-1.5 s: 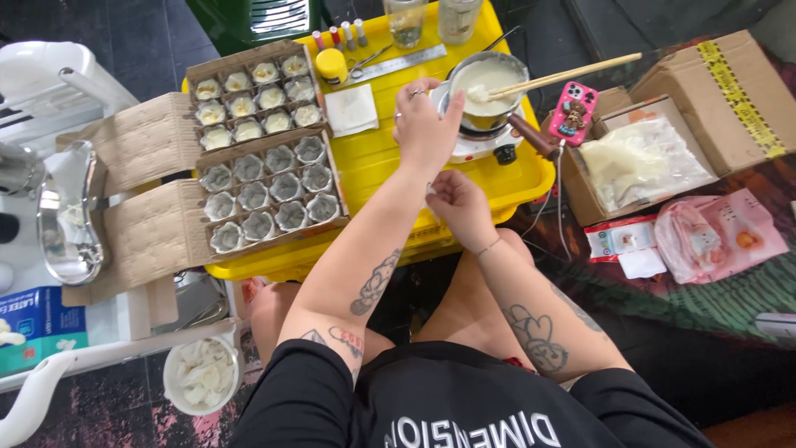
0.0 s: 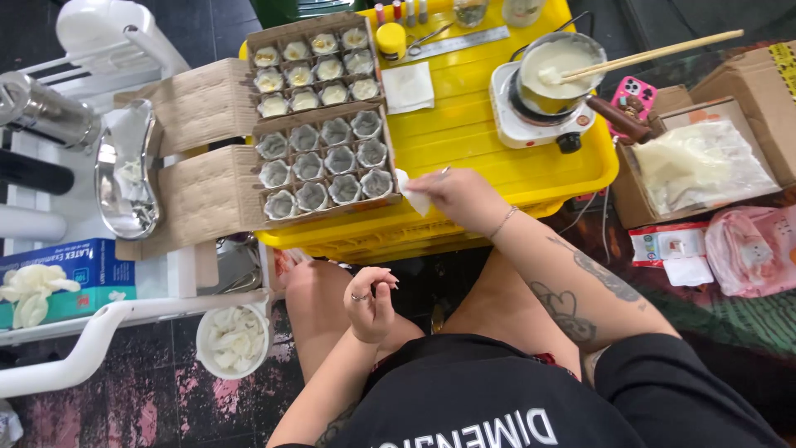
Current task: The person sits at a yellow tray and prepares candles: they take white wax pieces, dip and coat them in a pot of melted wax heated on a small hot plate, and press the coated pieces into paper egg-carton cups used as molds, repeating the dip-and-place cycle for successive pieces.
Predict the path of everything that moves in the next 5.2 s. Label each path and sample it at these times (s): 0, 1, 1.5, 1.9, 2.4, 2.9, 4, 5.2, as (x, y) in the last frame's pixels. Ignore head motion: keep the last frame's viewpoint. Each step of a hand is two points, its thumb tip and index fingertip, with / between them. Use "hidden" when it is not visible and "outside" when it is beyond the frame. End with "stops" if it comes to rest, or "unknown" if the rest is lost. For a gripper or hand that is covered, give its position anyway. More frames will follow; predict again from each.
crumpled white tissue: (413, 193) (456, 211) (421, 200) (433, 210) (473, 161) (410, 186) (402, 151) (393, 158)
left hand: (385, 282)/(384, 271) (365, 281)/(364, 268) (360, 255)/(367, 247) (357, 257)/(365, 248) (366, 246)/(374, 238) (363, 248)/(371, 242) (350, 262)/(360, 253) (358, 254)/(367, 248)
right hand: (433, 193)/(411, 183) (481, 222)/(458, 201) (439, 208)/(431, 201) (452, 225)/(428, 207) (483, 159)/(475, 150) (409, 206)/(410, 202) (416, 168)/(410, 166) (413, 169)/(391, 165)

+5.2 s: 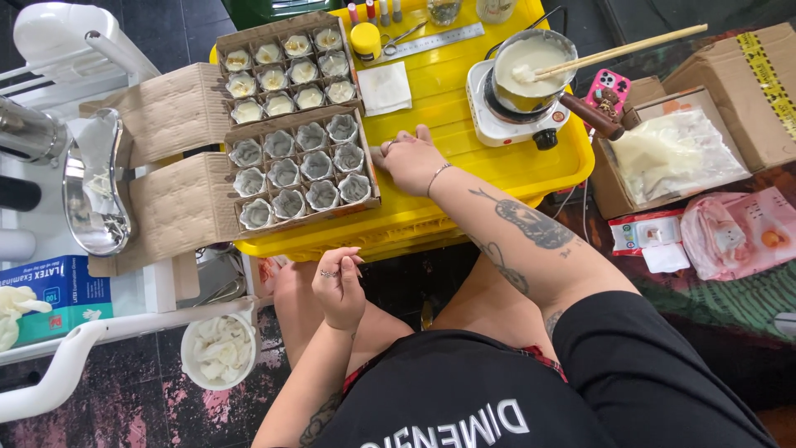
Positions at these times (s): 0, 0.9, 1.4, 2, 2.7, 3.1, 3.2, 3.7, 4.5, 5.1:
crumpled white tissue: (378, 156) (425, 163) (383, 161) (465, 161) (478, 170) (531, 151) (518, 155) (386, 239) (219, 366) hidden
left hand: (346, 256)/(355, 250) (347, 259)/(355, 252) (350, 258)/(357, 252) (351, 260)/(361, 255) (344, 266)/(353, 258) (340, 262)/(349, 255) (340, 261)/(350, 255) (388, 270)/(376, 241) (236, 365)/(201, 368) (257, 347)/(220, 334)
right hand: (399, 167)/(377, 163) (436, 177)/(422, 159) (399, 172)/(385, 160) (481, 174)/(467, 154) (498, 179)/(475, 170) (542, 147)/(528, 135) (534, 145)/(516, 137) (407, 229)/(400, 229) (285, 359)/(272, 352) (417, 258)/(406, 255)

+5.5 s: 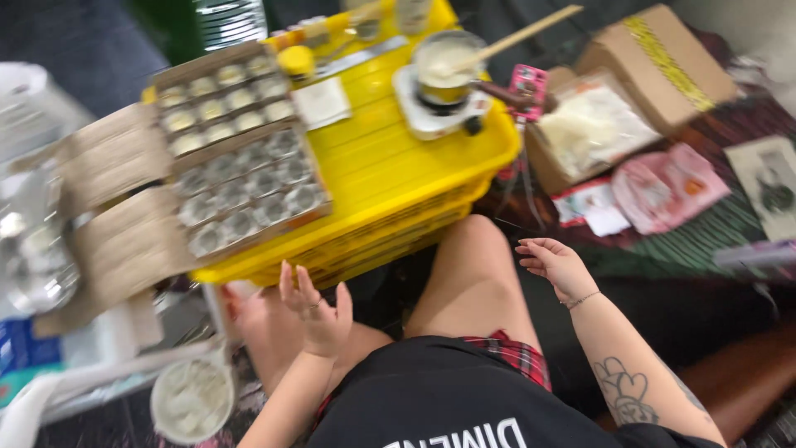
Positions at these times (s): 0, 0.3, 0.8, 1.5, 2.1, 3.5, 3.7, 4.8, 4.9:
white wet wipe sheet: hidden hidden hidden (646, 185) (552, 216) (381, 301) (380, 308) (397, 207) (385, 195)
left hand: (342, 287)/(301, 269) (479, 272)/(480, 226) (489, 270)/(494, 241) (489, 258)/(496, 235) (544, 241)/(534, 203) (368, 251)/(367, 250) (377, 256)/(374, 253) (374, 192)/(361, 186) (366, 174)/(360, 169)
right hand: (533, 244)/(524, 243) (601, 237)/(602, 242) (593, 203)/(593, 201) (670, 178)/(671, 175) (559, 195)/(558, 184) (486, 240)/(405, 266) (455, 269)/(396, 273) (415, 173)/(413, 168) (410, 166)/(408, 165)

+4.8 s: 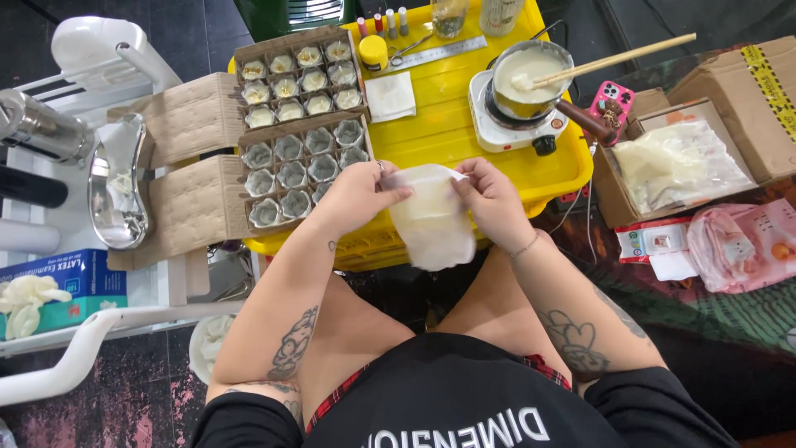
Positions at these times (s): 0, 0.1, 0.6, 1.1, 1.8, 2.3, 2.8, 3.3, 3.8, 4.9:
white wet wipe sheet: (432, 215) (422, 202) (424, 182) (419, 171) (421, 166) (422, 170) (423, 169) (429, 154) (425, 164) (425, 164)
left hand: (411, 197)/(399, 188) (406, 177)/(400, 170) (400, 140)/(402, 143) (399, 145)/(401, 135) (403, 219)/(409, 146) (398, 223)/(409, 135) (399, 218)/(412, 134) (465, 231)/(456, 153) (563, 223)/(573, 212) (563, 228)/(572, 206)
right hand: (456, 182)/(454, 176) (451, 174)/(449, 172) (451, 150)/(449, 141) (420, 175)/(416, 154) (423, 208)/(420, 147) (424, 216)/(414, 137) (447, 214)/(422, 147) (571, 208)/(574, 210) (647, 253)/(650, 250) (648, 237)/(654, 236)

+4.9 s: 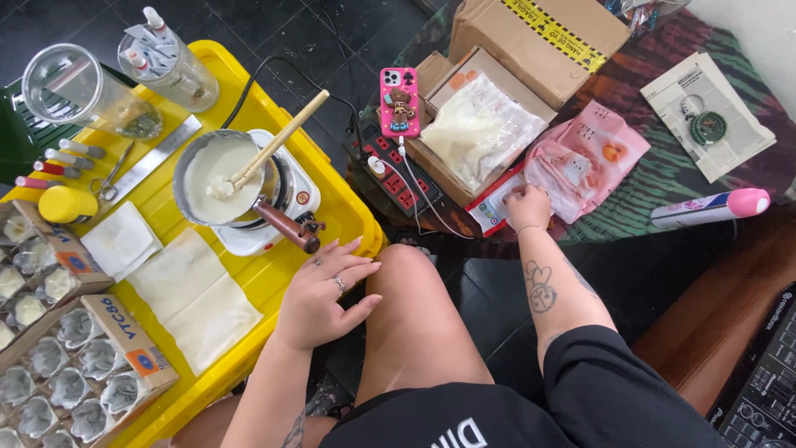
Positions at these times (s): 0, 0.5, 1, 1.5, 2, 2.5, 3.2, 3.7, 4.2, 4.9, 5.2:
white wet wipe sheet: hidden hidden hidden hidden (518, 185) (389, 319) outside outside outside outside outside
left hand: (378, 295)/(375, 269) (374, 292)/(373, 269) (372, 296)/(372, 272) (371, 304)/(373, 274) (371, 306)/(374, 277) (372, 341)/(363, 303) outside outside outside outside outside
right hand: (510, 197)/(516, 192) (494, 202)/(501, 211) (508, 206)/(510, 204) (510, 200)/(515, 202) (556, 175)/(554, 176) (430, 267)/(418, 271) outside/(248, 397) outside/(245, 445) outside/(244, 442) outside/(234, 431) (255, 440)/outside

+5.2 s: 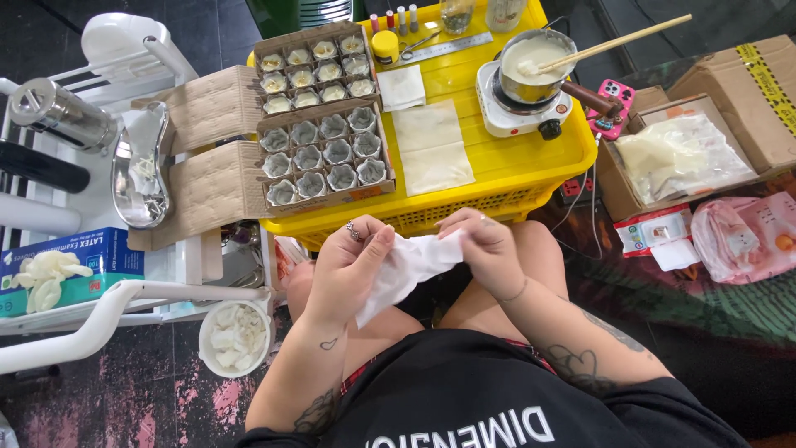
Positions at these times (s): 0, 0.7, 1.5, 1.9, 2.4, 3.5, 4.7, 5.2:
white wet wipe sheet: (410, 266) (463, 252) (435, 148) (431, 161) (431, 153) (431, 159) (425, 149) (423, 152)
left hand: (385, 235)/(391, 243) (459, 225)/(450, 227) (399, 129)/(405, 112) (399, 121)/(399, 118) (393, 119)/(397, 119) (407, 122)/(408, 123) (413, 171)/(405, 144) (431, 200)/(413, 142)
right hand: (450, 240)/(443, 240) (457, 214)/(456, 190) (465, 108)/(444, 97) (452, 118)/(432, 114) (442, 112)/(426, 102) (434, 112)/(426, 109) (421, 170)/(420, 135) (417, 141)/(422, 111)

